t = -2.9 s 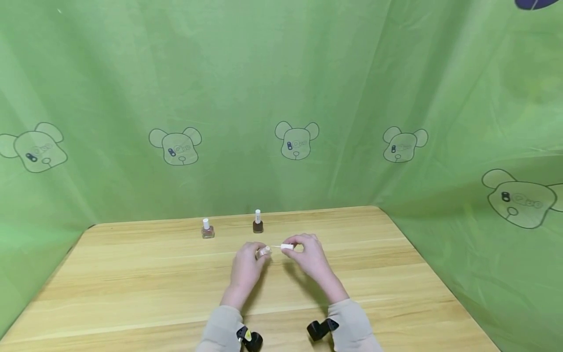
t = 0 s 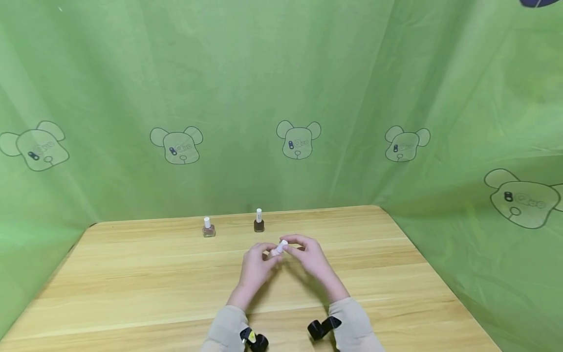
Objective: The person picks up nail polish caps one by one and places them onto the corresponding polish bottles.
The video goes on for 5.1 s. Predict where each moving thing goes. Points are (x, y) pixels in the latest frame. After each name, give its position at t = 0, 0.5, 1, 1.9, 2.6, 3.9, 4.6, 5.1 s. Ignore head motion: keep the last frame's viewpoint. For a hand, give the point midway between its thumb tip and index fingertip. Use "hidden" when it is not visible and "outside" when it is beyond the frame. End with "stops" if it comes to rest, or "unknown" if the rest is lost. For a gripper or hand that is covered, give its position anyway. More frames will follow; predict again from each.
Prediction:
right hand: (296, 241) (298, 239) (300, 240) (299, 236) (303, 238) (303, 239) (303, 230) (300, 237)

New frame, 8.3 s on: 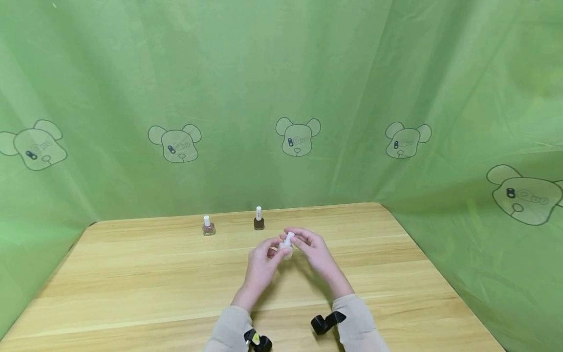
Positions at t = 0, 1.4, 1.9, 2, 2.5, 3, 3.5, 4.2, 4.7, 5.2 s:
pale clear nail polish bottle: (285, 246) (286, 249) (285, 247) (285, 247) (290, 244) (297, 235) (300, 229) (305, 224) stops
white nail polish brush cap: (289, 238) (290, 240) (288, 240) (289, 239) (295, 237) (300, 229) (303, 222) (308, 217) stops
left hand: (300, 244) (301, 248) (300, 245) (300, 244) (306, 242) (312, 235) (315, 227) (319, 222) stops
right hand: (301, 232) (304, 237) (319, 228) (322, 227) (343, 225) (358, 229) (362, 233) stops

